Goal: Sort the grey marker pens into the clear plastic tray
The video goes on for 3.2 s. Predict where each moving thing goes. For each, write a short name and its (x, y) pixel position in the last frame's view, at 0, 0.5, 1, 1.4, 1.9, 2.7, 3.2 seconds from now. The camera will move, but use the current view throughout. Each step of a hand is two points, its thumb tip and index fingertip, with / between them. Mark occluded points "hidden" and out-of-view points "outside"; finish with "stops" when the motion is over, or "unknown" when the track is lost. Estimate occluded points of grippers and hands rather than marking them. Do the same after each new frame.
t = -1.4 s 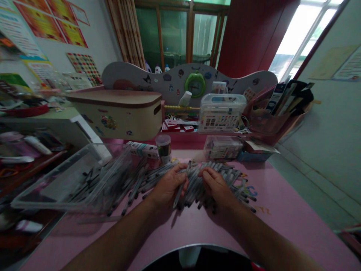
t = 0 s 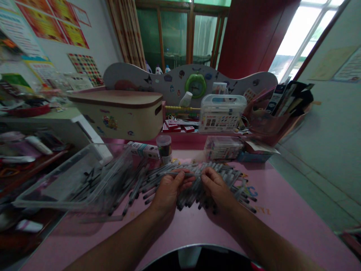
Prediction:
grey marker pen: (191, 177) (192, 175) (190, 176) (190, 175) (187, 175) (183, 177) (188, 195)
left hand: (187, 172)/(188, 172) (187, 172)/(187, 172) (187, 172)/(188, 173) (187, 171)/(187, 173) (180, 168)/(182, 172) (184, 168)/(184, 174) (193, 183)/(196, 185)
right hand: (200, 175)/(203, 178) (201, 175)/(201, 175) (202, 171)/(203, 182) (202, 171)/(200, 177) (198, 179)/(201, 184) (193, 180)/(192, 183) (202, 181)/(197, 181)

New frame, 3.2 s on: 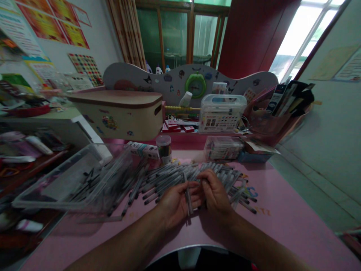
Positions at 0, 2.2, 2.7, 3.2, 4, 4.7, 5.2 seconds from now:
grey marker pen: (136, 188) (136, 188) (142, 186) (139, 196) (145, 193) stops
left hand: (192, 184)/(196, 185) (129, 183)/(132, 181) (139, 200)/(140, 197) (135, 197)/(141, 194) (136, 200)/(142, 201) (137, 200)/(145, 198) (123, 203)/(131, 196)

